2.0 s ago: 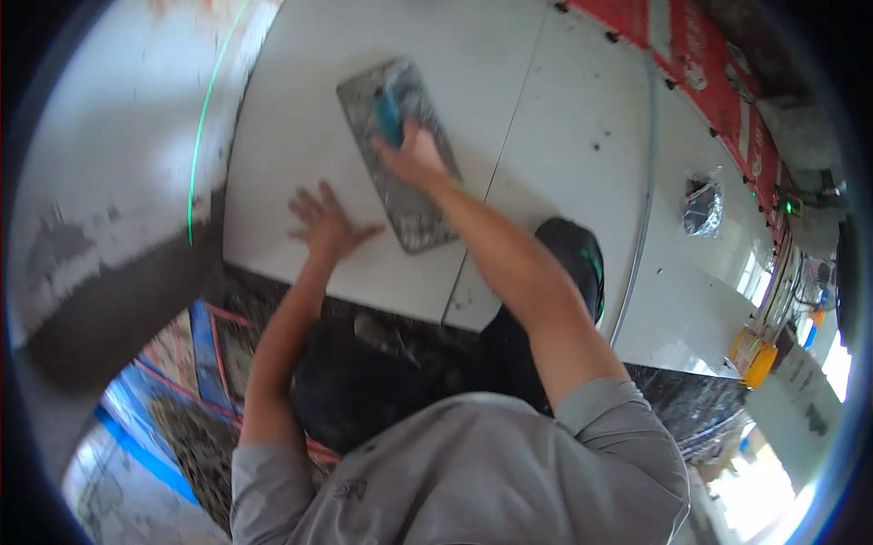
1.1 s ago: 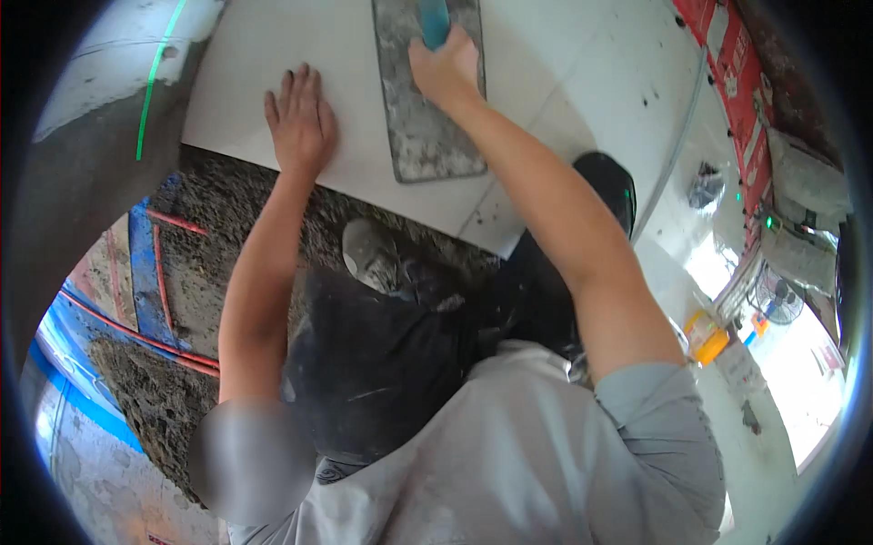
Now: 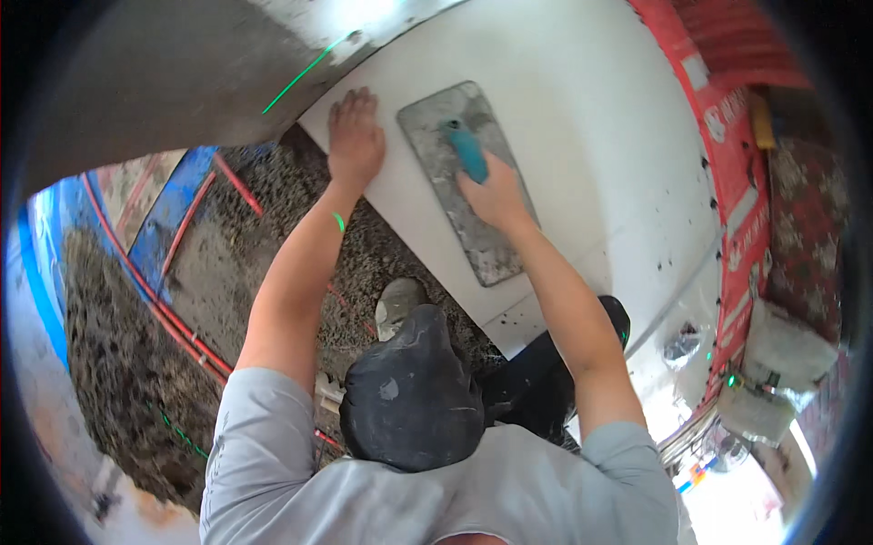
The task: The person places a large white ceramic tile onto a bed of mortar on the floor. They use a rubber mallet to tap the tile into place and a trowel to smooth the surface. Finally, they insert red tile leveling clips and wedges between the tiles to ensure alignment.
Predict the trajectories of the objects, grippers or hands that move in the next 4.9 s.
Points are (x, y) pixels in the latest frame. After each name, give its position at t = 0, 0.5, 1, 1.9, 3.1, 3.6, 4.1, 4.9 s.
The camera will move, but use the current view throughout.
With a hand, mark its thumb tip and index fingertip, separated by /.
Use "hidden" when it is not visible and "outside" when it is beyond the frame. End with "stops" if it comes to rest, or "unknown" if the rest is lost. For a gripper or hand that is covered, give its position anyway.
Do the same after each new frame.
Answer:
rectangular rubber trowel with teal handle: (471, 180) (471, 220) (466, 207) (490, 193) (598, 136) (603, 94) (572, 64) (505, 143)
left hand: (375, 122)/(371, 94) (384, 122)/(370, 98) (381, 119)/(370, 96) (370, 128)/(358, 102) (499, 110)/(491, 69) (499, 113)/(490, 72) (509, 117)/(497, 73) (398, 122)/(375, 88)
right hand: (460, 172)/(473, 164) (452, 176)/(468, 189) (449, 183)/(467, 188) (470, 174)/(485, 179) (599, 120)/(604, 129) (594, 92)/(602, 95) (573, 40)/(575, 47) (503, 142)/(511, 137)

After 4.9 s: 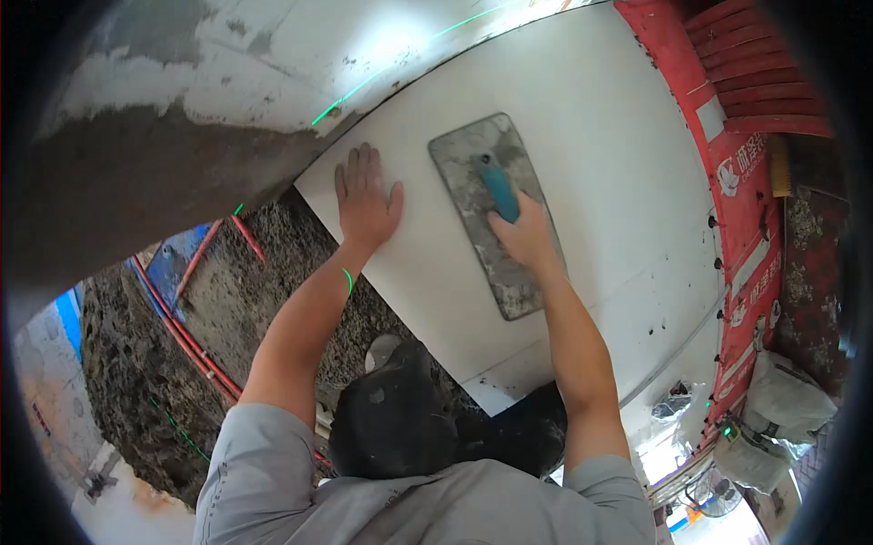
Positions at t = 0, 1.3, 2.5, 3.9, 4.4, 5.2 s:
rectangular rubber trowel with teal handle: (499, 213) (458, 274) (457, 261) (582, 237) (618, 224) (624, 225)
left hand: (397, 184)/(374, 149) (384, 175)/(378, 144) (374, 173)/(371, 147) (442, 219)/(438, 179) (511, 213)/(522, 173) (509, 208)/(519, 168)
right hand: (497, 212)/(506, 206) (453, 241)/(469, 249) (449, 242)/(468, 250) (590, 212)/(593, 221) (633, 198)/(632, 207) (638, 205)/(634, 211)

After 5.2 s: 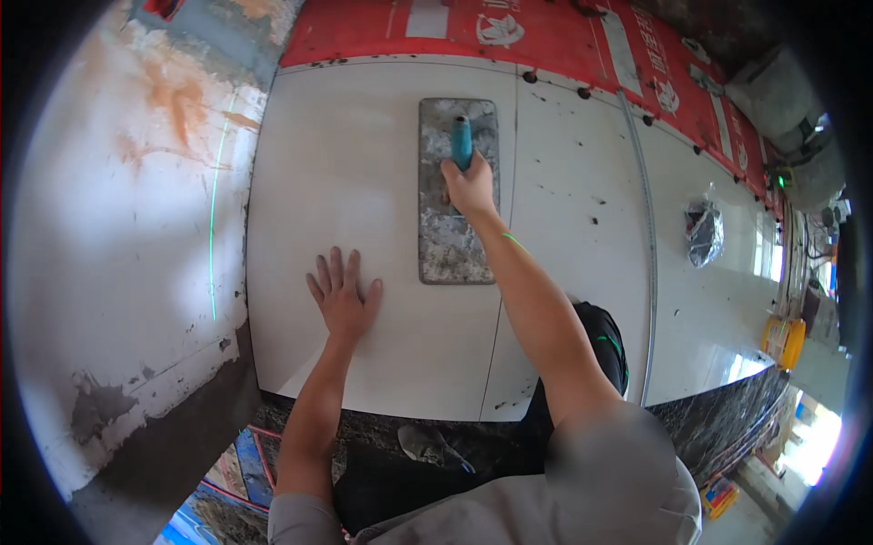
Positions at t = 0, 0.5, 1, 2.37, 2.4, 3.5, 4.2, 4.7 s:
rectangular rubber trowel with teal handle: (458, 189) (397, 243) (330, 208) (335, 321) (330, 324) (378, 369) (391, 297) (396, 286)
left hand: (374, 281)/(350, 251) (324, 305)/(292, 286) (318, 326)/(282, 311) (377, 379)/(328, 368) (379, 382)/(329, 370) (382, 399)/(324, 386) (484, 422)/(475, 383) (476, 436)/(485, 407)
right hand: (446, 164)/(455, 168) (380, 236)/(392, 230) (310, 205)/(322, 189) (347, 338)/(354, 322) (345, 346)/(353, 330) (339, 361)/(363, 346) (353, 292)/(380, 281) (361, 274)/(389, 273)

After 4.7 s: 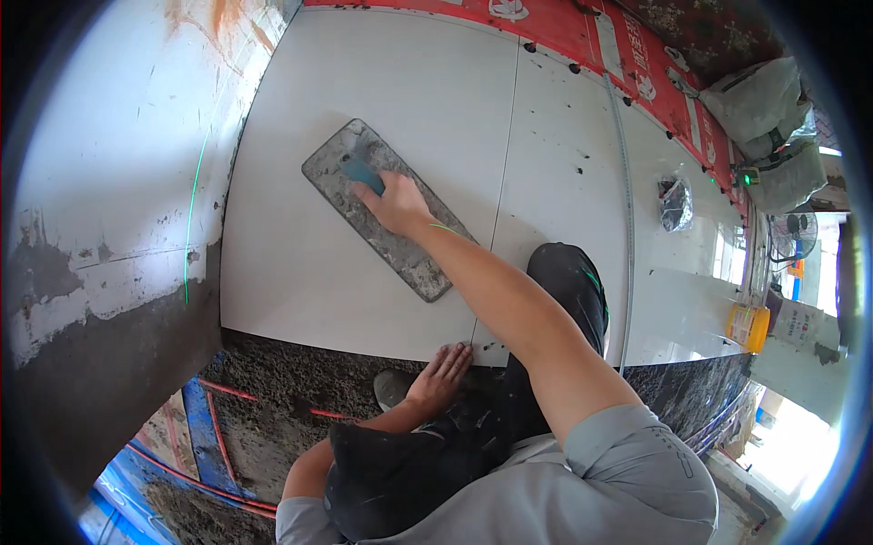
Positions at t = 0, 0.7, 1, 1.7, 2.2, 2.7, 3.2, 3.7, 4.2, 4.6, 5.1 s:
rectangular rubber trowel with teal handle: (387, 207) (431, 120) (434, 152) (447, 130) (448, 139) (453, 170) (456, 172) (350, 112) (358, 98) (377, 114) (367, 112)
left hand: (458, 390)/(468, 356) (337, 235)/(313, 200) (370, 91)/(350, 61) (435, 58)/(447, 36) (434, 54)/(445, 37) (438, 55)/(447, 37) (334, 47)/(331, 24) (307, 38)/(300, 21) (308, 36)/(302, 19) (314, 35)/(301, 18) (304, 205)/(276, 182)
right hand: (355, 189)/(380, 196) (419, 124)/(433, 134) (421, 147)/(435, 153) (434, 151)/(447, 155) (434, 149)/(442, 152) (443, 175)/(452, 178) (442, 178)/(452, 182) (350, 142)/(357, 129) (345, 100)/(357, 101) (366, 117)/(376, 119) (357, 115)/(369, 116)

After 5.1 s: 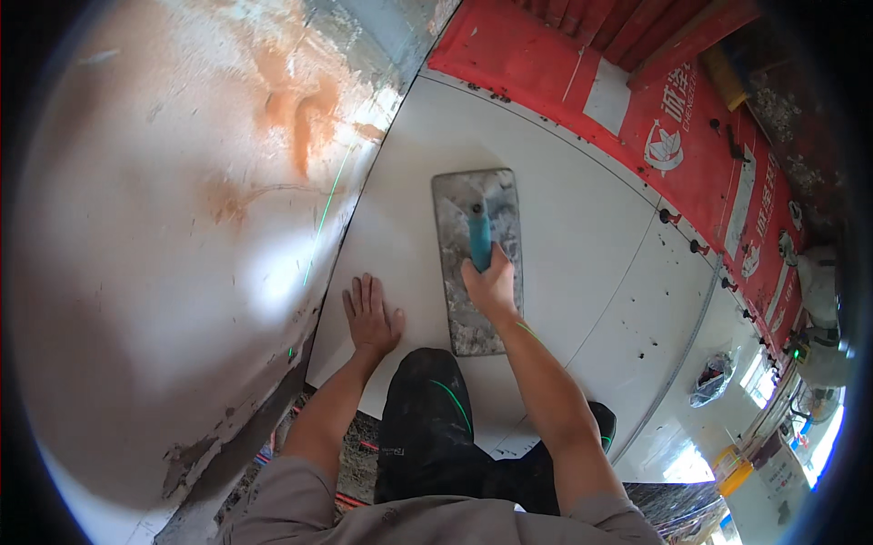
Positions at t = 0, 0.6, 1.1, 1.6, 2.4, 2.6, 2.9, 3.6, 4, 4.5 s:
rectangular rubber trowel with teal handle: (479, 260) (425, 293) (435, 435) (439, 440) (508, 532) (563, 527) (585, 514) (617, 491) (620, 519) (625, 537)
left hand: (398, 311)/(375, 280) (407, 298)/(383, 268) (413, 388)/(387, 369) (403, 389)/(387, 372) (510, 427)/(498, 392) (500, 429)/(492, 400) (480, 444)/(474, 420) (460, 460)/(475, 440) (555, 379)/(577, 354) (558, 424)/(589, 402)
right hand: (467, 265)/(479, 262) (441, 233)/(456, 227) (448, 348)/(455, 339) (435, 359)/(456, 330) (570, 424)/(585, 416) (609, 446)/(614, 443) (615, 441)/(611, 442) (605, 429)/(603, 426) (624, 484)/(619, 482) (628, 494)/(621, 491)

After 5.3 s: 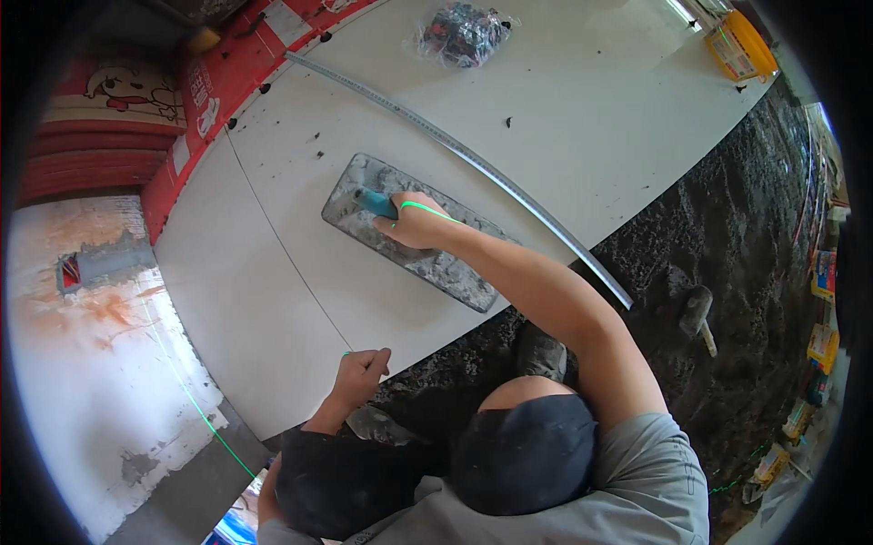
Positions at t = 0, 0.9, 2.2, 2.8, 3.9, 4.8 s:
rectangular rubber trowel with teal handle: (416, 230) (285, 319) (366, 248) (375, 243) (370, 243) (379, 237)
long metal ruler: (467, 154) (384, 54) (178, 534) (184, 534) (186, 535) (179, 529)
left hand: (387, 351)/(384, 371) (319, 320)/(274, 296) (196, 503)/(198, 502) stops
right hand: (379, 226)/(397, 221) (602, 129)/(612, 136) (421, 190)/(427, 169) (428, 187)/(433, 166) (424, 189)/(429, 169) (430, 186)/(437, 168)

